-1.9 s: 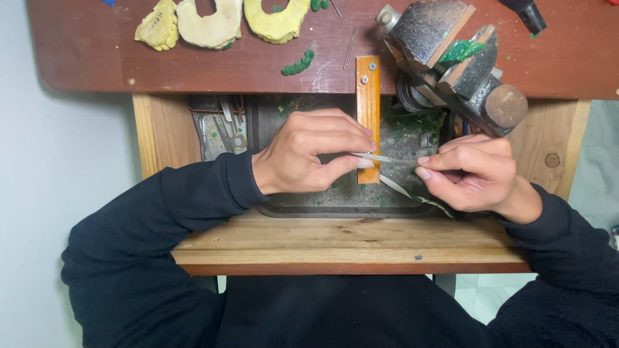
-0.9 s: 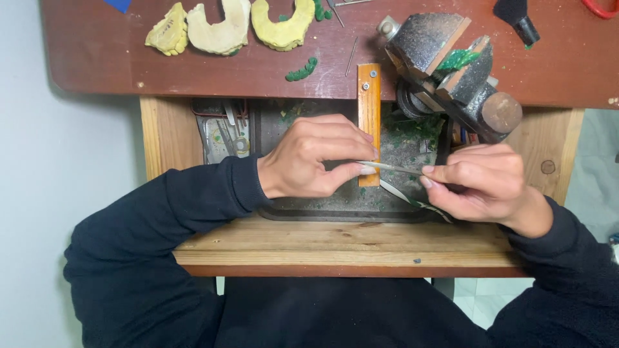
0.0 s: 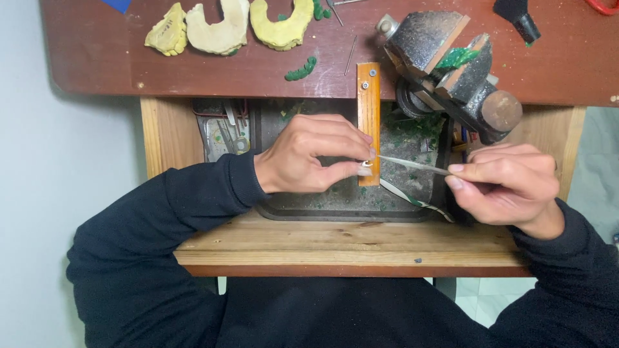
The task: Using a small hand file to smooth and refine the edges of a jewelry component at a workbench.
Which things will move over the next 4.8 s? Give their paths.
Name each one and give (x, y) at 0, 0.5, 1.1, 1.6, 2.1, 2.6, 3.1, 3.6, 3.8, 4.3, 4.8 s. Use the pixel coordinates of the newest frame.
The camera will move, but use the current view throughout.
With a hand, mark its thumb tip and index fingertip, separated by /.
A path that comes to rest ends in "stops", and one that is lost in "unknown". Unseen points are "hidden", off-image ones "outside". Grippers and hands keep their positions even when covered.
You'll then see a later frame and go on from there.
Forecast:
small metal hand file: (426, 167) (409, 173) (408, 179) (399, 173) (403, 170) (415, 177) (423, 178) (427, 174) (420, 176) (407, 175) (404, 176)
curved silver jewelry piece: (367, 162) (366, 166) (371, 173) (374, 169) (376, 164) (378, 171) stops
left hand: (369, 168)/(371, 158) (370, 170)/(370, 163) (376, 182)/(384, 170) (376, 178)/(387, 166) (380, 173)/(385, 162) (382, 173)/(388, 167) (382, 169)/(387, 165) (384, 174)/(384, 167) (384, 178)/(383, 168) (381, 181)/(384, 170) (378, 172)/(384, 167)
right hand: (449, 173)/(457, 169) (432, 177)/(439, 171) (430, 184)/(435, 177) (421, 183)/(427, 175) (426, 177)/(433, 173) (438, 185)/(448, 178) (445, 185)/(457, 180) (450, 179)/(459, 173) (442, 183)/(449, 173) (430, 183)/(436, 175) (427, 182)/(433, 176)

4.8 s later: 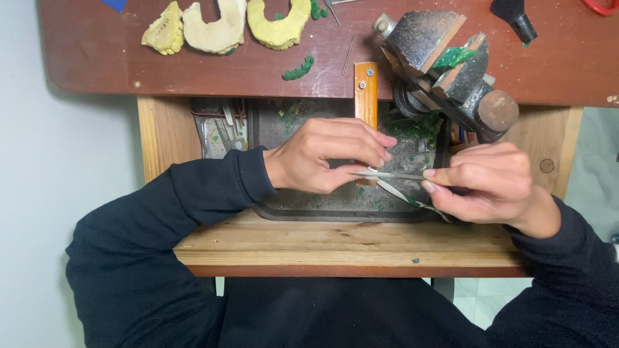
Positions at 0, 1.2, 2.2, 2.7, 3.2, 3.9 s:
small metal hand file: (401, 176) (402, 174) (411, 173) (422, 167) (428, 162) (408, 153)
left hand: (375, 172)/(381, 167) (379, 177)/(379, 169) (379, 181)/(381, 171) (378, 179)/(379, 172) (375, 174)/(382, 158) (371, 159)/(379, 141)
right hand: (424, 182)/(430, 176) (424, 179)/(431, 171) (436, 176)/(446, 171) (448, 169)/(458, 164) (453, 164)/(461, 162) (430, 163)/(437, 159)

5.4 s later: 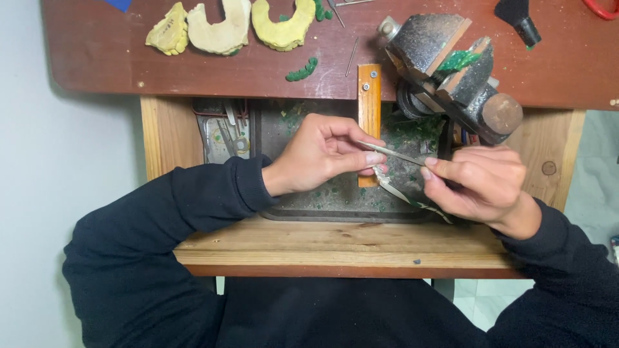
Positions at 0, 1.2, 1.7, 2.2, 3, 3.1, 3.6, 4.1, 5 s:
small metal hand file: (402, 157) (419, 154) (411, 157) (394, 153) (388, 151) (396, 155) (395, 161) stops
curved silver jewelry piece: (380, 170) (381, 165) (381, 157) (384, 149) (388, 145) stops
left hand: (375, 164)/(380, 151) (376, 169)/(382, 149) (378, 174)/(365, 161) (379, 165)/(343, 134) (381, 160)/(340, 136) (380, 161)/(346, 137) (364, 150)/(374, 145) (373, 155)/(372, 127) (373, 153)/(379, 130)
right hand: (423, 166)/(431, 166) (441, 162)/(450, 161) (434, 168)/(437, 164) (418, 163)/(421, 166) (412, 165)/(417, 166) (422, 167)/(426, 165) (418, 172)/(426, 171) (417, 168)/(424, 166) (414, 173)/(425, 174)

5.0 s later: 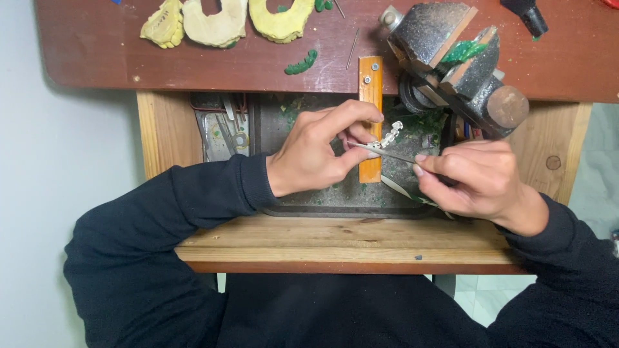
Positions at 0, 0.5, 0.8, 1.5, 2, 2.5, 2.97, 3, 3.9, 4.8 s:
small metal hand file: (394, 157) (402, 158) (399, 156) (394, 156) (390, 155) (414, 152) (415, 155) (414, 156) (396, 155) (394, 155)
left hand: (374, 147)/(380, 124) (372, 148)/(378, 125) (368, 145)/(382, 123) (369, 146)/(391, 115) (368, 144)/(396, 114) (370, 151)/(382, 124) (381, 151)/(377, 144) (382, 152)/(378, 143) (380, 156)/(380, 129) (382, 155)/(381, 141)
right hand: (416, 168)/(427, 169) (425, 167)/(436, 168) (421, 168)/(430, 169) (418, 172)/(427, 170) (412, 169)/(419, 165) (437, 160)/(445, 163) (439, 166)/(447, 167) (438, 166)/(445, 167) (418, 167)/(425, 166) (417, 167)/(425, 168)

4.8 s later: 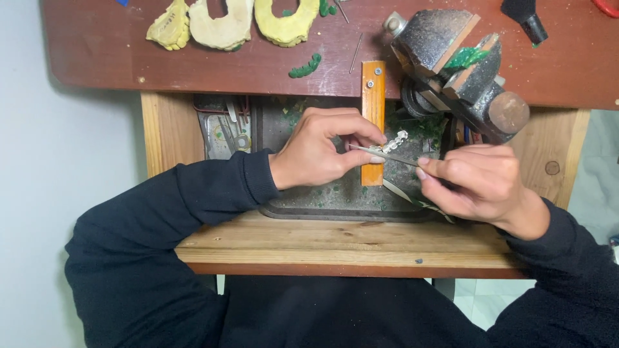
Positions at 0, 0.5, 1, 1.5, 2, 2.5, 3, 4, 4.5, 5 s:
small metal hand file: (396, 159) (389, 156) (410, 161) (397, 161) (401, 161) (409, 159) (398, 159) (391, 155) (396, 162) (392, 156)
curved silver jewelry piece: (394, 144) (394, 144) (390, 140) (391, 140) (391, 141) (390, 137) (388, 132) stops
left hand: (384, 158)/(383, 144) (383, 157)/(385, 137) (381, 159)/(379, 110) (381, 156)/(385, 112) (379, 155)/(386, 114) (381, 153)/(372, 108) (378, 152)/(372, 114) (376, 148)/(376, 116) (374, 148)/(371, 111) (373, 147)/(373, 112)
right hand: (418, 171)/(427, 172) (410, 169)/(418, 167) (431, 171)/(440, 173) (417, 172)/(426, 174) (422, 172)/(433, 174) (429, 170)/(437, 171) (418, 175)/(425, 175) (408, 170)/(409, 170) (415, 177)/(412, 176) (409, 171)/(407, 170)

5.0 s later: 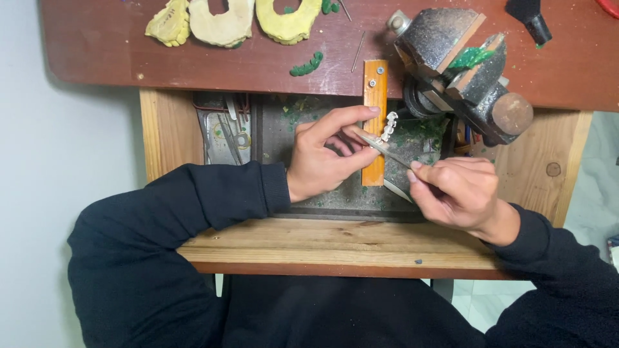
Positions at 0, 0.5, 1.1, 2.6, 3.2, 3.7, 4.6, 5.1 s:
right hand: (410, 172)/(408, 171) (410, 174)/(409, 172) (410, 170)/(409, 169) (419, 176)/(429, 179) (420, 178)/(431, 180) (417, 169)/(424, 167) (415, 175)/(424, 178) (417, 177)/(426, 180)

